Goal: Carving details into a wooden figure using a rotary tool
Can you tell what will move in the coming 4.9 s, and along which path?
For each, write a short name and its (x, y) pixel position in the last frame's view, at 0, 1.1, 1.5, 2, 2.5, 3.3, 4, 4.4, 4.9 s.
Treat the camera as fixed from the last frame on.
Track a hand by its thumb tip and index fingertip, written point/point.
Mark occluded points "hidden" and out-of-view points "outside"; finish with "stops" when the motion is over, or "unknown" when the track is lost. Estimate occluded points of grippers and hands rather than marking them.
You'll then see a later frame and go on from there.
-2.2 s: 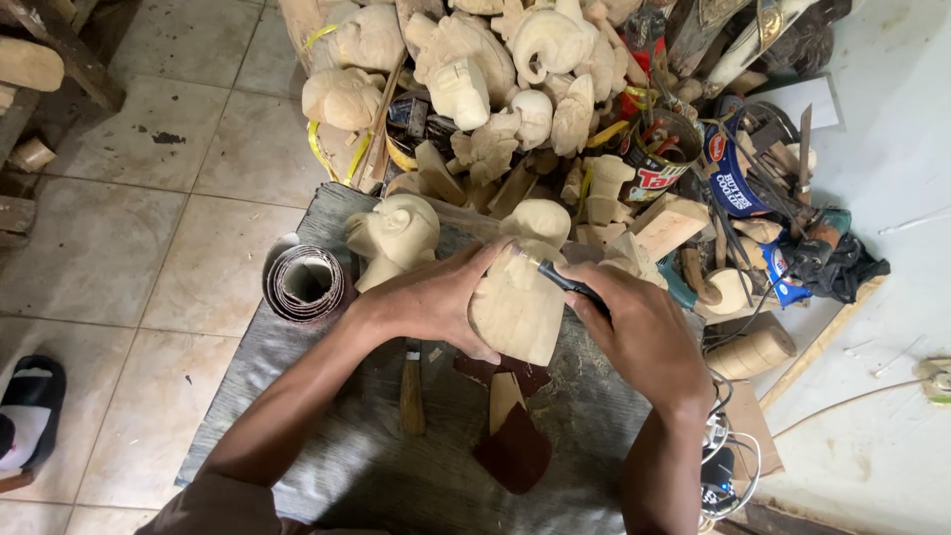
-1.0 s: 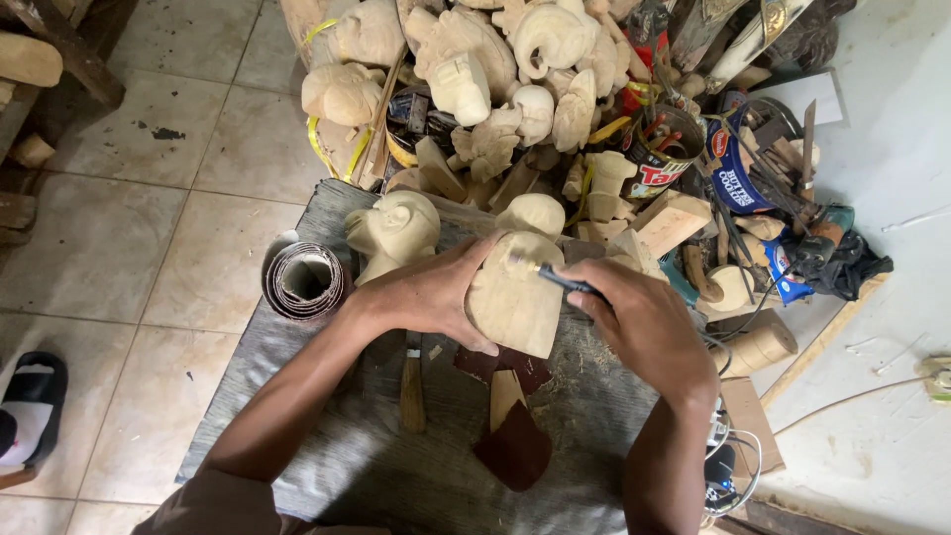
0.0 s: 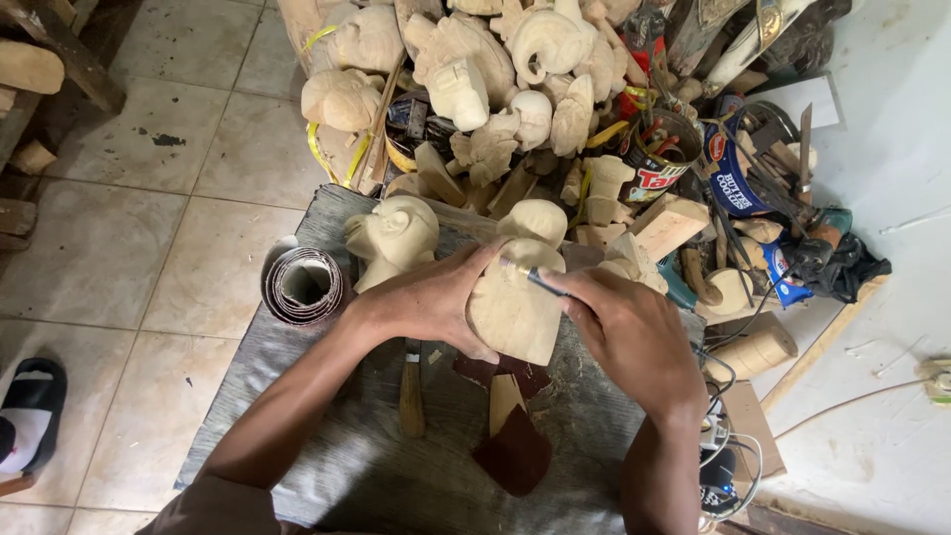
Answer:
black pen-style rotary tool: (565, 293) (564, 298) (567, 297) (582, 283) (567, 301) (573, 288) (582, 277) stops
right hand: (574, 303)/(542, 281) (566, 305)/(542, 288) (569, 303)/(544, 288) (580, 296)/(561, 269) (568, 309)/(546, 291) (568, 292)/(551, 270) (574, 280)/(557, 257) (572, 293)/(553, 264) (578, 288)/(557, 268)

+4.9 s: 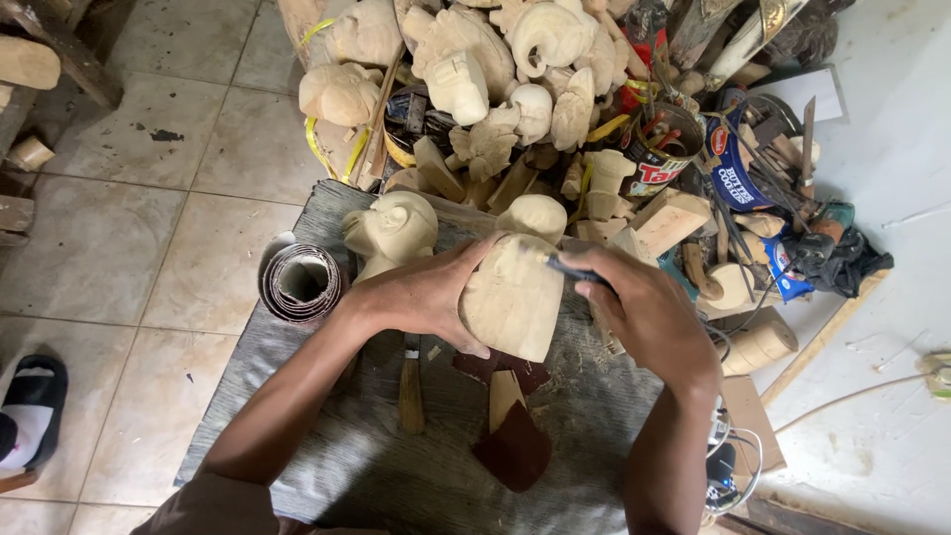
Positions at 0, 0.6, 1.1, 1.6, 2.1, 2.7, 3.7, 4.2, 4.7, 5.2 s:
black pen-style rotary tool: (582, 275) (584, 268) (577, 274) (578, 275) (577, 279) (568, 291) (566, 296) (564, 297) (569, 281) (572, 279)
right hand: (578, 284)/(557, 263) (580, 268)/(561, 249) (569, 276)/(552, 252) (570, 277)/(556, 252) (569, 282)/(548, 255) (568, 298)/(545, 281) (569, 303)/(545, 285) (567, 303)/(545, 290) (565, 290)/(550, 271) (571, 287)/(559, 270)

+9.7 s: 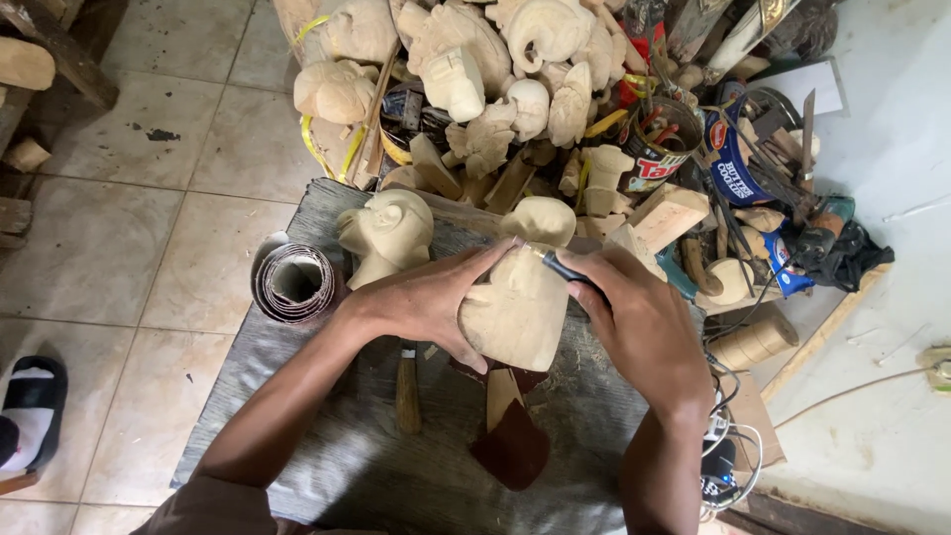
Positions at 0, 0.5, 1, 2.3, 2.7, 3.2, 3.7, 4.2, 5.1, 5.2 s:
right hand: (573, 284)/(554, 257) (572, 286)/(555, 253) (585, 289)/(564, 261) (588, 290)/(573, 261) (583, 287)/(566, 259) (571, 302)/(557, 279) (580, 293)/(564, 268) stops

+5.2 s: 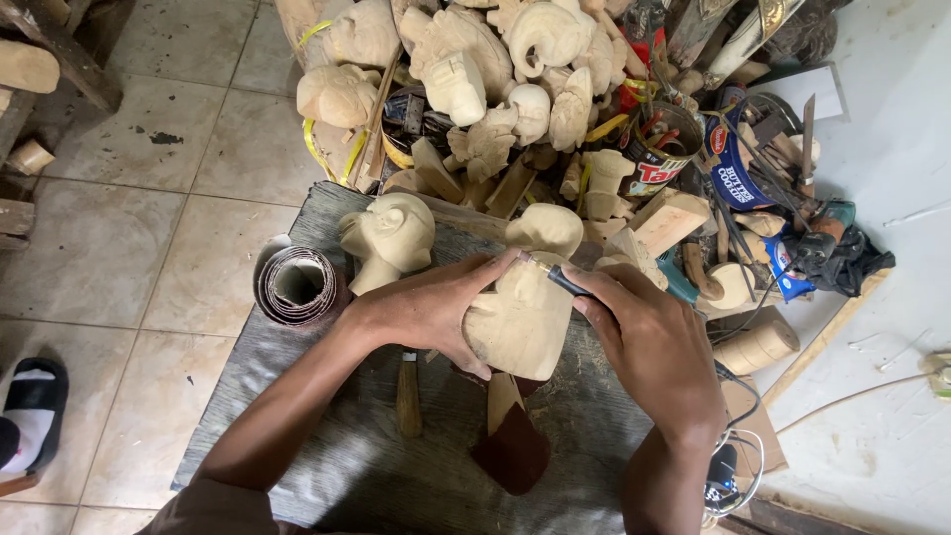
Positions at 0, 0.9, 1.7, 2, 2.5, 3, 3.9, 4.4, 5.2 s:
pale carved wooden figure with rounded knob: (523, 299) (526, 301) (516, 288) (511, 286) (509, 285) (509, 287) (511, 288) stops
black pen-style rotary tool: (582, 293) (578, 301) (588, 280) (580, 273) (567, 275) (571, 288) (570, 291) (565, 299) (577, 283)
left hand: (490, 389)/(524, 244) (486, 391)/(519, 250) (479, 367)/(519, 228) (486, 364)/(515, 226) (491, 363)/(509, 228) (497, 368)/(515, 230) (497, 369)/(517, 232) stops
right hand: (579, 298)/(565, 274) (578, 309)/(564, 287) (586, 297)/(567, 244) (575, 285)/(551, 240) (558, 278)/(536, 249) (568, 292)/(545, 269) (568, 302)/(541, 270) (569, 309)/(538, 278) (576, 292)/(558, 262)

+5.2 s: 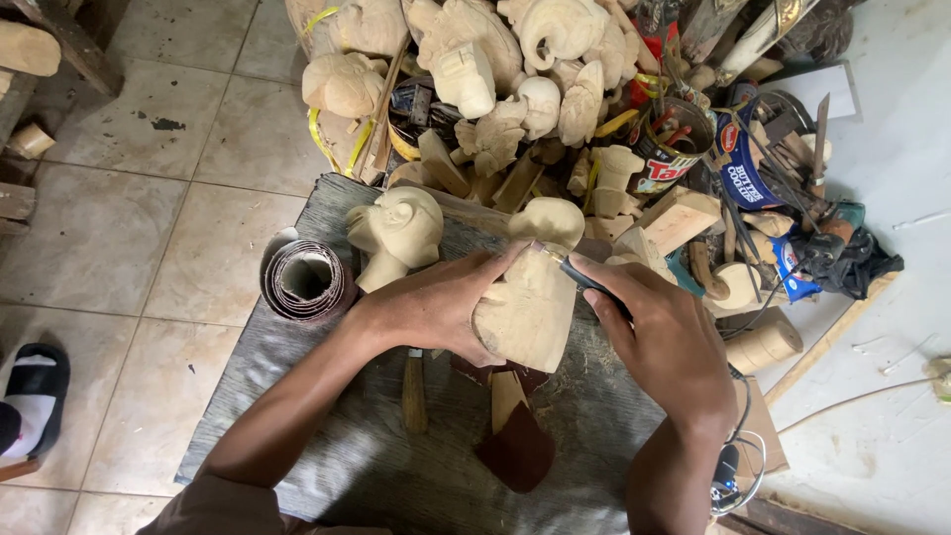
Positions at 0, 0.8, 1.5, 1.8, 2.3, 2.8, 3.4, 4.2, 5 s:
black pen-style rotary tool: (591, 285) (577, 308) (587, 298) (586, 299) (584, 303) (583, 310) (583, 304) (586, 302) (578, 303)
right hand: (590, 294)/(572, 263) (586, 314)/(551, 277) (589, 302)/(566, 272) (589, 309)/(567, 278) (587, 310)/(564, 274) (587, 318)/(560, 288) (591, 309)/(555, 277) (589, 303)/(565, 281) (579, 305)/(550, 285)

